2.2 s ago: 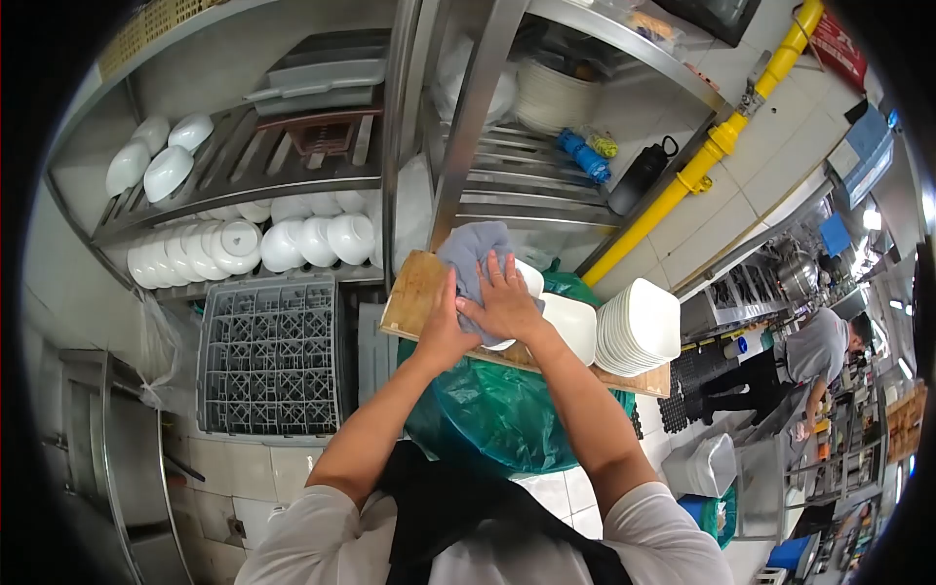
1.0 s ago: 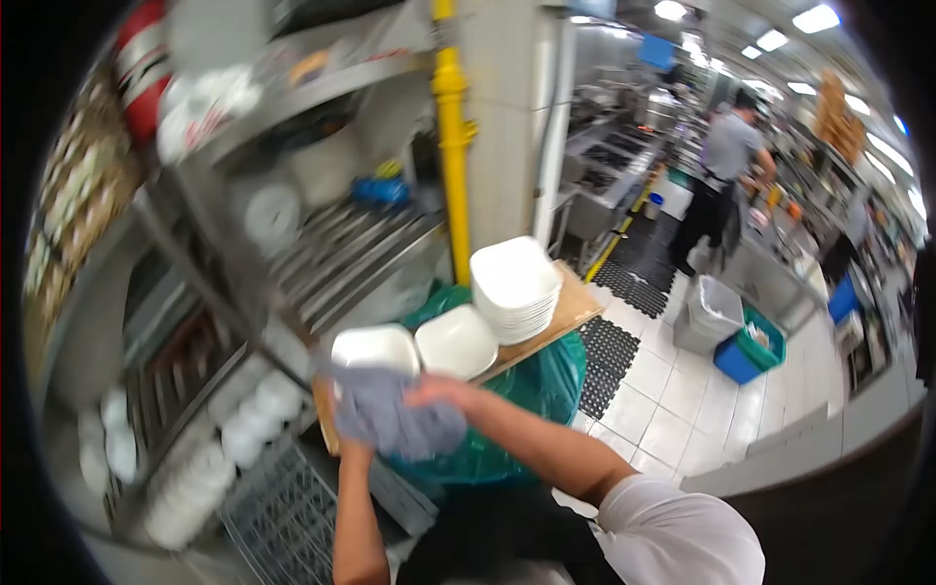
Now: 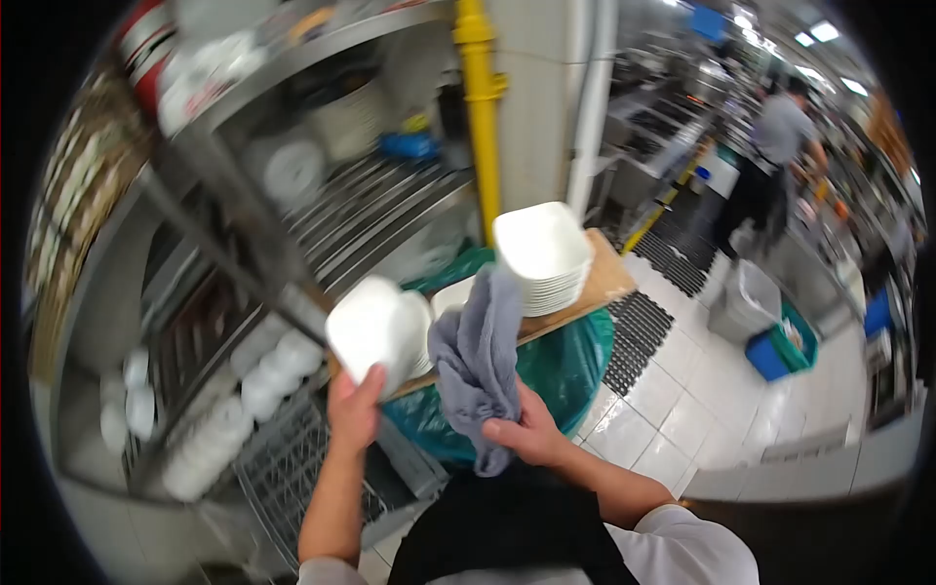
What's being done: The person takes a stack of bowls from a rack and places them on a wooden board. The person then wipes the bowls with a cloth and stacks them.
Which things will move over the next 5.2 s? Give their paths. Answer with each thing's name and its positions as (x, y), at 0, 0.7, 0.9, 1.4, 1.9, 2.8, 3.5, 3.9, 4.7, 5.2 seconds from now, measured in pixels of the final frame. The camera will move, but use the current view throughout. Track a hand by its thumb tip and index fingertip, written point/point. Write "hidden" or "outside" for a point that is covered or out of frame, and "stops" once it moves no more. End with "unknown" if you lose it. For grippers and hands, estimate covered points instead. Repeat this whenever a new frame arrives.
grey-blue cloth: (477, 363) (446, 434) (455, 469) (539, 446) (527, 452) (367, 316) (376, 332) (372, 422) (517, 404) (360, 407)
white square bowl: (373, 332) (353, 404) (396, 366) (477, 313) (472, 307) stops
white square bowl: hidden (382, 333) (382, 333) (382, 333) (382, 333) (382, 333) (382, 333) (382, 333) (383, 323) (371, 391)
left hand: (376, 365)/(381, 345) (346, 452)/(350, 415) (400, 407)/(409, 390) (493, 355)/(498, 335) (495, 349)/(493, 317) (399, 373)/(327, 334) (394, 371)/(337, 336) (398, 370)/(384, 346) (390, 358)/(396, 345) (394, 431)/(393, 407)
right hand: (486, 426)/(471, 373) (420, 377)/(405, 388) (439, 436)/(430, 440) (555, 429)/(536, 425) (548, 468)/(523, 444) (375, 365)/(376, 327) (383, 380)/(381, 338) (390, 432)/(380, 409) (534, 409)/(517, 386) (373, 437)/(341, 399)

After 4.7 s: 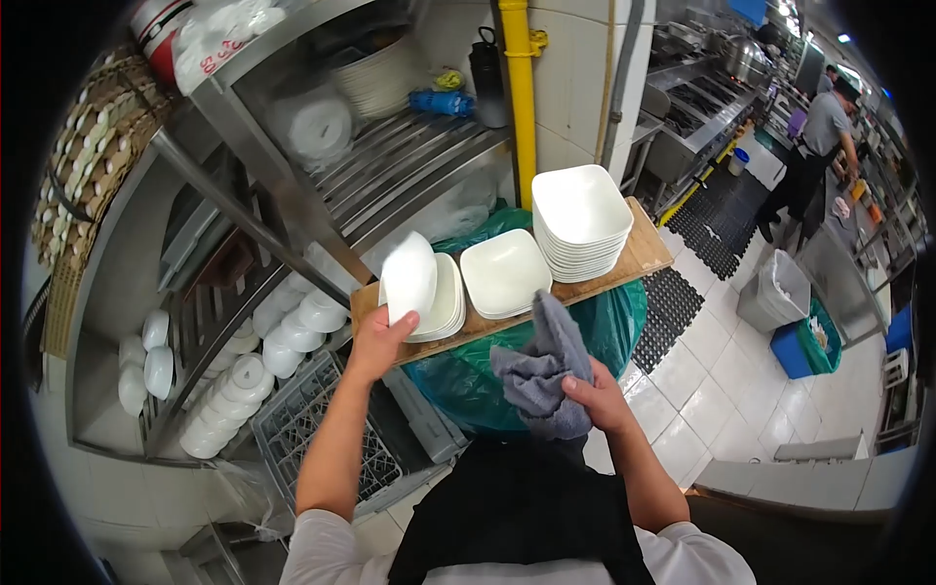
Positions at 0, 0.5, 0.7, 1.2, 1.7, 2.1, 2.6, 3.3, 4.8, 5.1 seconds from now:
grey-blue cloth: (547, 374) (380, 370) (383, 350) (445, 359) (580, 393) (572, 400) (426, 330) (411, 335) (534, 365) (419, 341)
white square bowl: (409, 281) (394, 353) (387, 390) (387, 334) (508, 280) (504, 266) stops
left hand: (415, 319)/(423, 304) (415, 397)/(416, 370) (403, 423)/(414, 401) (374, 358)/(386, 328) (519, 323)/(513, 320) (520, 315)/(520, 287) (418, 336)/(364, 308) (381, 314)/(392, 294) (427, 329)/(433, 316) (408, 368)/(435, 346)
right hand: (565, 381)/(548, 355) (392, 403)/(360, 361) (385, 328)/(382, 302) (481, 399)/(469, 372) (596, 407)/(592, 384) (593, 407)/(585, 384) (433, 311)/(426, 268) (396, 330)/(392, 310) (540, 405)/(539, 360) (430, 386)/(425, 332)

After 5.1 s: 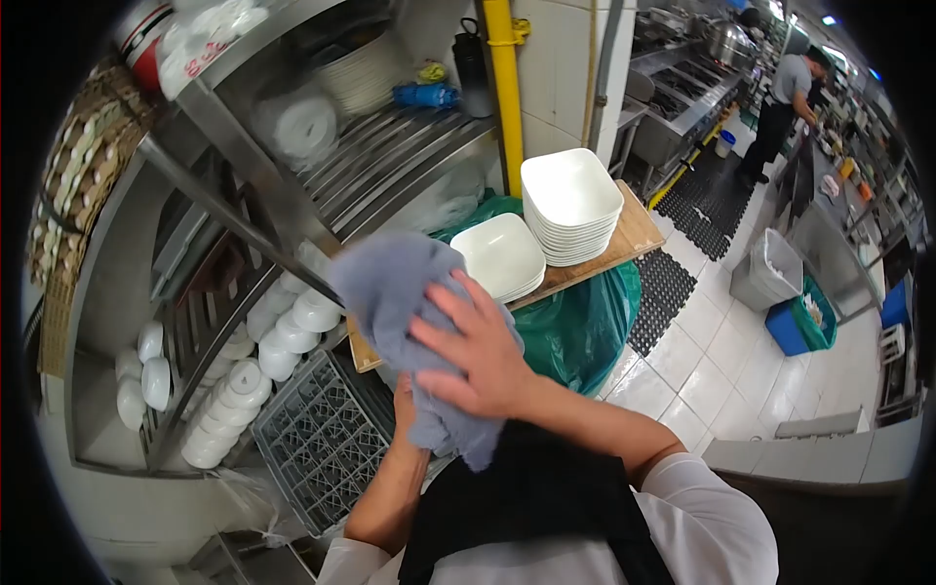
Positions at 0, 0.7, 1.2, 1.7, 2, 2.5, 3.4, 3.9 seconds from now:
grey-blue cloth: (417, 329) (514, 414) (579, 405) (537, 395) (417, 269) (398, 320) (369, 367) (515, 394)
white square bowl: (424, 281) (454, 280) (496, 251) stops
left hand: (407, 358)/(432, 335) (458, 328)/(462, 300) (513, 294)/(515, 274) (436, 310)/(402, 277) (422, 334)/(363, 302) (424, 328)/(386, 310) (426, 330)/(395, 304) (426, 335)/(424, 308)
right hand: (430, 374)/(422, 319) (505, 377)/(492, 386) (600, 374)/(577, 375) (553, 403)/(529, 370) (406, 291)/(409, 244) (386, 341)/(382, 317) (394, 379)/(380, 353) (532, 415)/(518, 375)

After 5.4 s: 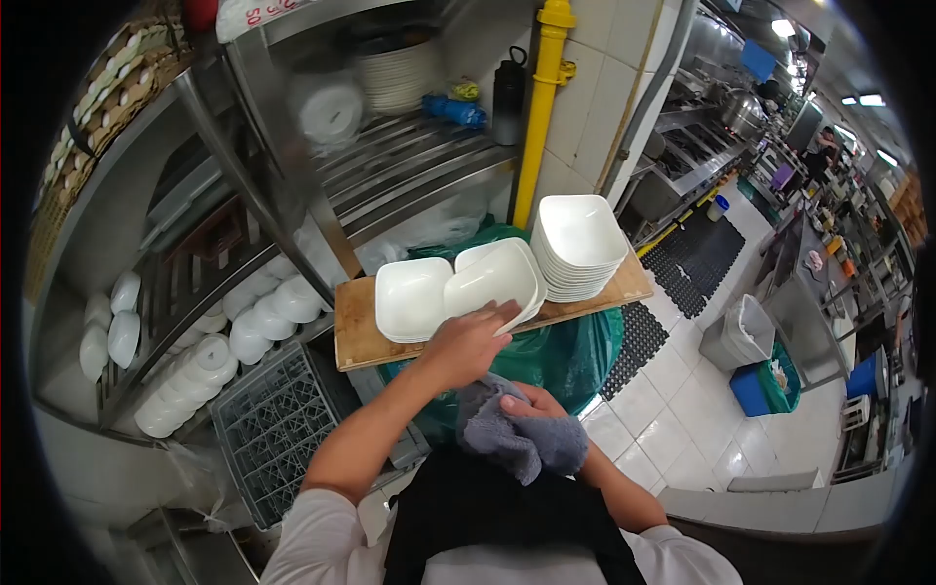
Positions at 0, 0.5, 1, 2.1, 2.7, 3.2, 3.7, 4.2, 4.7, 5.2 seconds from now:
grey-blue cloth: (516, 433) (531, 430) (402, 301) (376, 462) (418, 288) (402, 319) (480, 408) (534, 413) (503, 353) (409, 321)
white square bowl: (412, 297) (412, 297) (412, 297) (412, 297) (412, 297) (412, 297) (412, 297) (421, 291) (409, 302) (381, 363)
left hand: (503, 337)/(514, 313) (513, 323)/(516, 292) (418, 341)/(383, 306) (456, 431)/(444, 403) (420, 337)/(372, 311) (427, 341)/(398, 317) (414, 337)/(416, 331) (426, 342)/(432, 320) (398, 321)/(413, 303) (378, 409)/(392, 383)
right hand: (504, 399)/(485, 395) (537, 446)/(522, 409) (405, 302)/(404, 257) (368, 453)/(356, 439) (405, 311)/(404, 264) (393, 332)/(387, 310) (482, 406)/(461, 383) (536, 422)/(527, 403) (506, 413)/(498, 360) (397, 279)/(386, 279)

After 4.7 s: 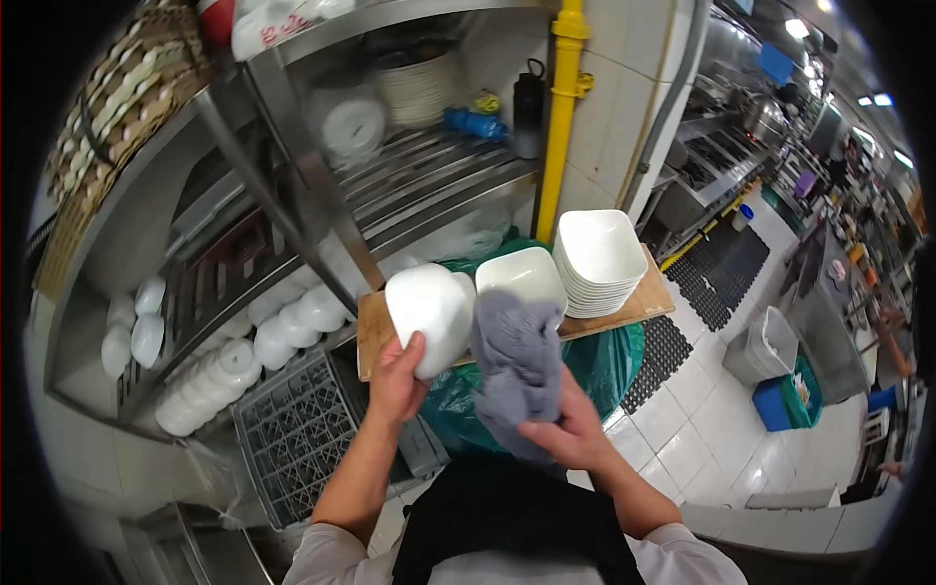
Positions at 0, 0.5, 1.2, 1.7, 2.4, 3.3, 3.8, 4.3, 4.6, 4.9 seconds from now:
grey-blue cloth: (518, 371) (426, 337) (512, 442) (530, 447) (435, 305) (422, 309) (448, 394) (538, 436) (529, 428) (495, 363)
white square bowl: (429, 317) (399, 377) (512, 289) (520, 286) stops
white square bowl: hidden hidden (441, 310) (441, 310) (441, 310) (441, 310) (441, 310) (451, 310) (446, 313) (415, 331)
left hand: (416, 336)/(432, 319) (393, 421)/(408, 397) (524, 336)/(531, 317) (534, 334)/(537, 307) (436, 359)/(409, 325) (434, 357)/(414, 326) (422, 352)/(416, 332) (444, 363)/(449, 335) (444, 348)/(446, 333) (414, 367)/(423, 347)
right hand: (518, 430)/(512, 378) (415, 297)/(405, 296) (522, 435)/(509, 425) (543, 467)/(533, 438) (422, 318)/(432, 284) (418, 343)/(431, 316) (464, 391)/(448, 376) (559, 436)/(538, 417) (544, 438)/(524, 413) (472, 446)/(469, 402)

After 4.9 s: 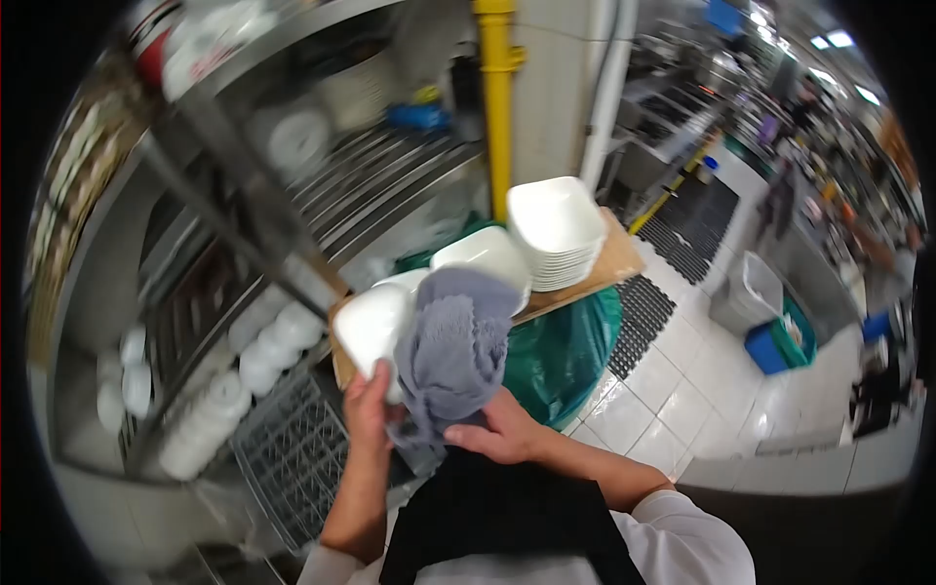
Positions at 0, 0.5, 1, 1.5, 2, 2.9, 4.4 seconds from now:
grey-blue cloth: (455, 351) (368, 342) (458, 420) (527, 408) (460, 405) (386, 328) (510, 416)
white square bowl: (374, 332) (344, 397) (440, 300) (480, 268) stops
left hand: (380, 368)/(388, 346) (348, 431)/(356, 402) (446, 350)/(449, 325) (498, 308)/(501, 283) (421, 330)/(386, 299) (407, 346)/(368, 315) (417, 356)/(416, 335)
right hand: (445, 438)/(436, 394) (364, 333)/(361, 327) (447, 421)/(443, 412) (531, 421)/(522, 409) (468, 420)/(461, 403) (381, 322)/(376, 325) (526, 417)/(501, 400)

